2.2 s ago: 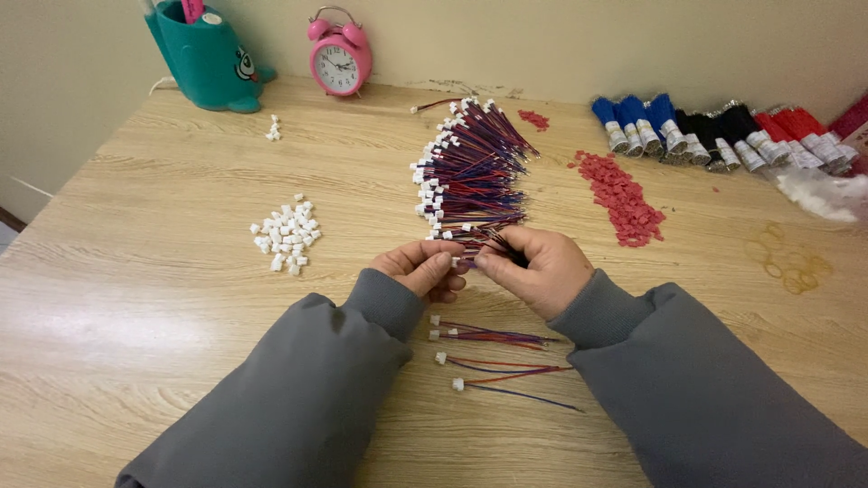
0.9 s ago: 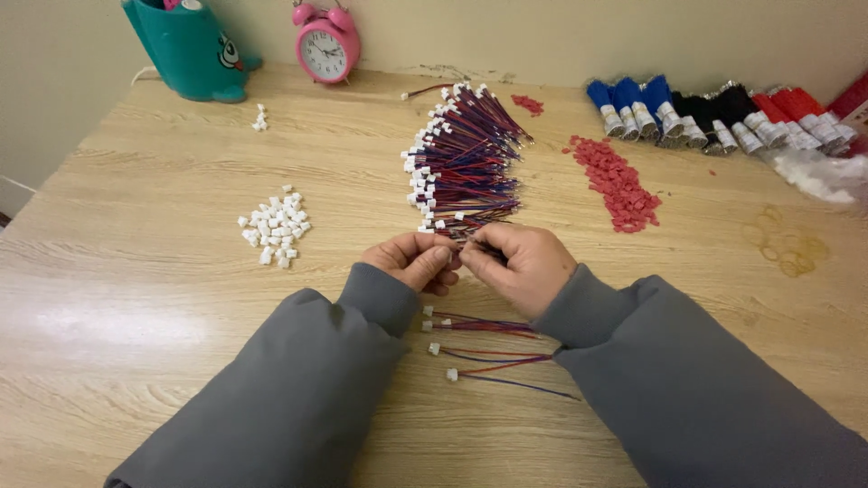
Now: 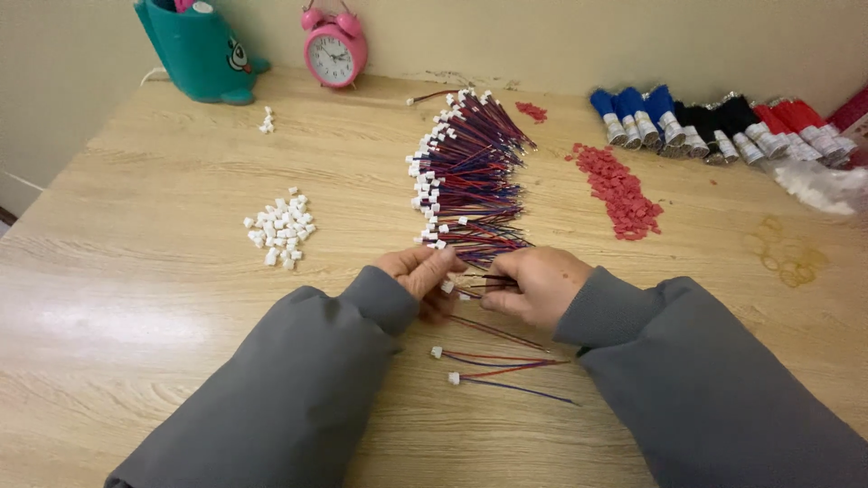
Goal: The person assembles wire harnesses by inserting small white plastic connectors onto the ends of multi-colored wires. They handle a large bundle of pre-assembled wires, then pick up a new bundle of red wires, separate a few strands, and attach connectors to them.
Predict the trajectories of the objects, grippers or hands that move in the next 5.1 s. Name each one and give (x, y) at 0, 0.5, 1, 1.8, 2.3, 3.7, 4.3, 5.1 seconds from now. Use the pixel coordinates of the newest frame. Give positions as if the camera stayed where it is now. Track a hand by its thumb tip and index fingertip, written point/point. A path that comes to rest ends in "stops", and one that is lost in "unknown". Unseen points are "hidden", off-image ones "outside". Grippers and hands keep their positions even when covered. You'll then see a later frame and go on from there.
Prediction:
small bunch of black wires: (496, 281) (494, 272) (503, 257) (501, 257) (501, 258) (498, 263) (495, 262) (499, 234)
wire harness with white connector: (475, 293) (486, 298) (474, 277) (475, 276) (475, 275) (471, 272) (467, 268) (481, 266)
left hand: (450, 250)/(459, 267) (457, 279)/(457, 280) (453, 271)/(454, 253) (452, 270)/(453, 251) (452, 270)/(452, 248) (453, 269)/(451, 249) (458, 268)/(453, 250) (476, 313)/(471, 303)
right hand: (484, 303)/(499, 294) (480, 285)/(478, 283) (480, 270)/(482, 266) (481, 266)/(483, 267) (482, 264)/(486, 268) (479, 266)/(485, 271) (473, 265)/(477, 269) (488, 244)/(487, 248)

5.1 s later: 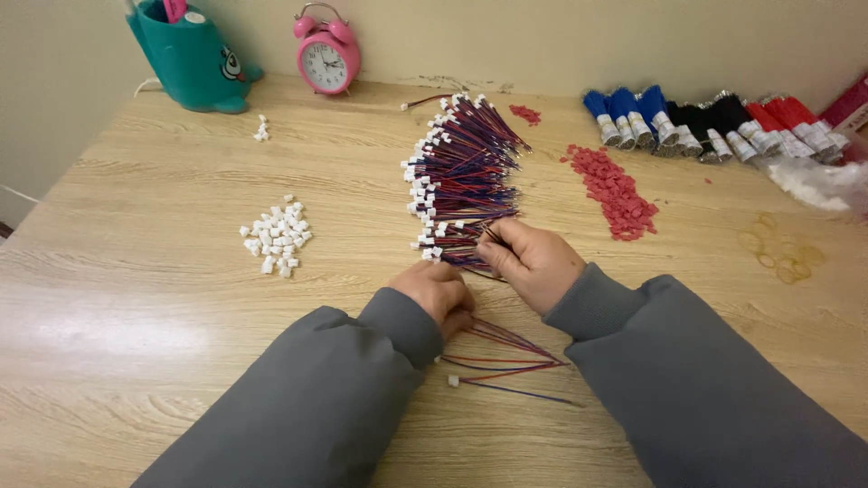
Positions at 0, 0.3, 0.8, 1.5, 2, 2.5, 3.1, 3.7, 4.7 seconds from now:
small bunch of black wires: (494, 237) (494, 248) (493, 259) (500, 255) (494, 256) (486, 261) (514, 214) (487, 259) (491, 266)
wire harness with white connector: (507, 335) (499, 291) (492, 294) (472, 270) (467, 269) (465, 272) (482, 271) hidden hidden
wire harness with white connector: (490, 336) (490, 336) (490, 336) (490, 336) (490, 336) (490, 336) (490, 336) (490, 333) (484, 314)
left hand: (473, 316)/(468, 307) (458, 279)/(463, 267) (452, 263)/(454, 261) (448, 263)/(455, 251) (448, 264)/(453, 253) (451, 271)/(458, 261) (440, 256)/(442, 238) (440, 318)/(442, 306) (446, 273)/(447, 268)
right hand: (483, 247)/(482, 252) (479, 254)/(480, 263) (471, 268)/(474, 269) (475, 263)/(478, 262) (473, 264)/(480, 266) (468, 265)/(474, 268) (512, 209)/(498, 205) (476, 262)/(473, 267) (466, 273)/(464, 265)

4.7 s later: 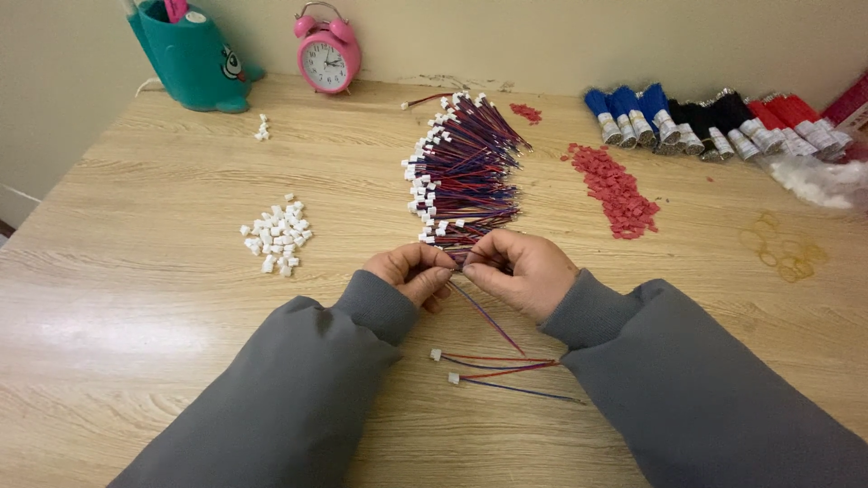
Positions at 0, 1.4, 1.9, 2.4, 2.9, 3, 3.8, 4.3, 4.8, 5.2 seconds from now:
small bunch of black wires: (492, 264) (494, 255) (485, 264) (486, 260) (479, 250) (491, 224) (493, 268) (491, 271) (495, 261) (496, 262)
wire harness with white connector: (486, 313) (465, 269) (460, 269) (460, 265) (464, 262) (476, 268) hidden hidden hidden hidden
wire harness with white connector: (494, 361) (494, 361) (494, 361) (494, 361) (494, 361) (494, 361) (495, 332) (490, 310) (459, 271) (459, 268)
left hand: (448, 272)/(449, 266) (443, 265)/(447, 247) (446, 263)/(447, 246) (450, 261)/(449, 247) (442, 258)/(442, 242) (432, 258)/(433, 241) (448, 308)/(453, 298) (445, 270)/(446, 267) (438, 262)/(446, 250) (440, 265)/(443, 244)
right hand: (468, 272)/(465, 263) (476, 263)/(475, 258) (466, 270)/(469, 264) (473, 264)/(471, 259) (471, 245)/(474, 243) (494, 224)/(492, 228) (471, 274)/(472, 275) (466, 279)/(465, 271) (468, 266)/(467, 264) (474, 267)/(473, 261)

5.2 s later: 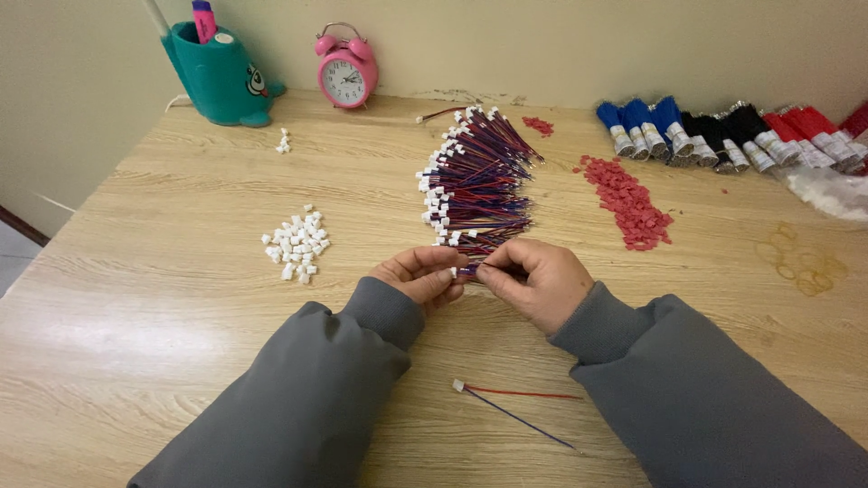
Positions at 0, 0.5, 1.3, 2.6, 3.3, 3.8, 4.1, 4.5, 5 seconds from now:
small bunch of black wires: (507, 271) (508, 274) (508, 276) (462, 362) hidden hidden hidden hidden hidden
wire harness with white connector: (471, 277) (473, 279) (474, 279) (494, 263) hidden hidden hidden hidden hidden
wire harness with white connector: (518, 404) (518, 404) (518, 404) (470, 382) (485, 287) stops
left hand: (452, 274)/(455, 254) (454, 276)/(457, 256) (455, 279)/(458, 257) (436, 259)/(444, 240) (466, 282)/(470, 276) (454, 273)/(462, 269) (457, 272)/(466, 271) (456, 272)/(467, 273) (463, 276)/(469, 274)
right hand: (485, 276)/(485, 270) (485, 278)/(484, 271) (487, 279)/(485, 277) (468, 381)/(483, 374) (492, 279)/(496, 280) (492, 277)/(493, 275) (491, 280)/(492, 278) (490, 282)/(493, 281) (493, 280)/(496, 284)

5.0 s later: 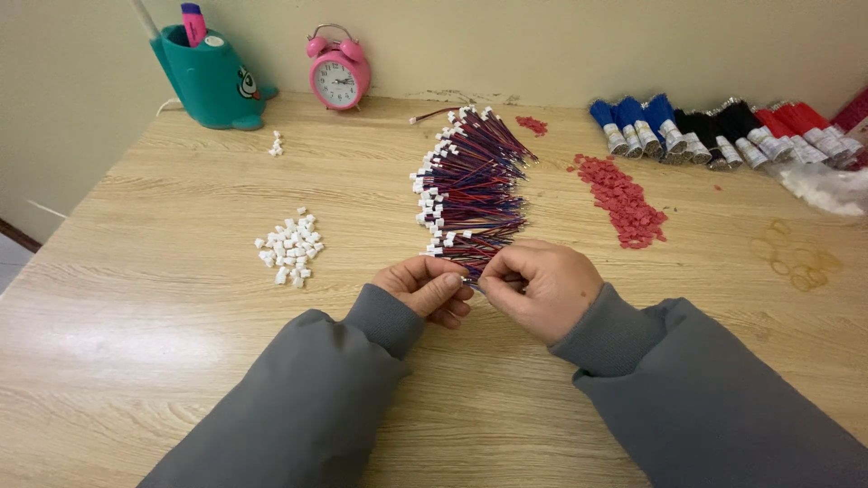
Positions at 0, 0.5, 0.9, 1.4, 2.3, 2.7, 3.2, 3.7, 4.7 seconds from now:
large pile of wire harnesses: (472, 191) (472, 191) (472, 191) (472, 191) (472, 191) (472, 191) (459, 192) (462, 195) (440, 229)
wire harness with white connector: (476, 286) (474, 282) (472, 282) (470, 283) (466, 272) (480, 252) hidden hidden hidden
left hand: (457, 278)/(463, 275) (456, 276)/(463, 274) (455, 276)/(461, 275) (459, 277)/(464, 277) (456, 268)/(463, 268) (432, 244)/(430, 238) (468, 288)/(436, 228) (470, 304)/(465, 249) (336, 258)/(320, 203)
right hand: (486, 281)/(489, 285) (481, 281)/(490, 288) (481, 277)/(486, 281) (474, 282)/(476, 285) (470, 275)/(470, 273) (504, 197)/(505, 194) (479, 153)/(486, 136) (466, 169)/(474, 150) (467, 354)/(448, 243)

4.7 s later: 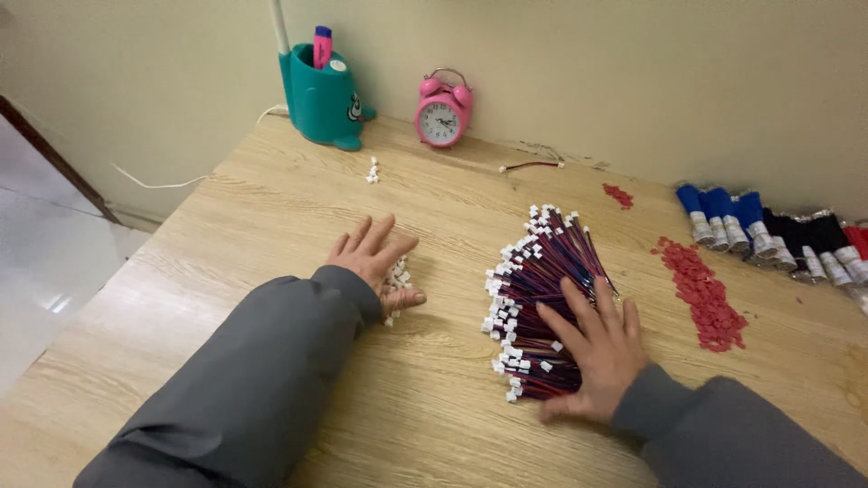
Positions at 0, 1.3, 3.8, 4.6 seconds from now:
large pile of wire harnesses: (547, 305) (549, 276) (264, 188) (362, 172)
pile of white plastic connectors: (389, 285) (455, 375) hidden (477, 348)
left hand: (425, 300)/(414, 241) (482, 418)/(489, 341) (506, 365)/(524, 363) (497, 396)/(521, 338)
right hand: (536, 422)/(537, 309) (558, 372)/(558, 258) (307, 214)/(301, 158) (685, 443)/(691, 392)

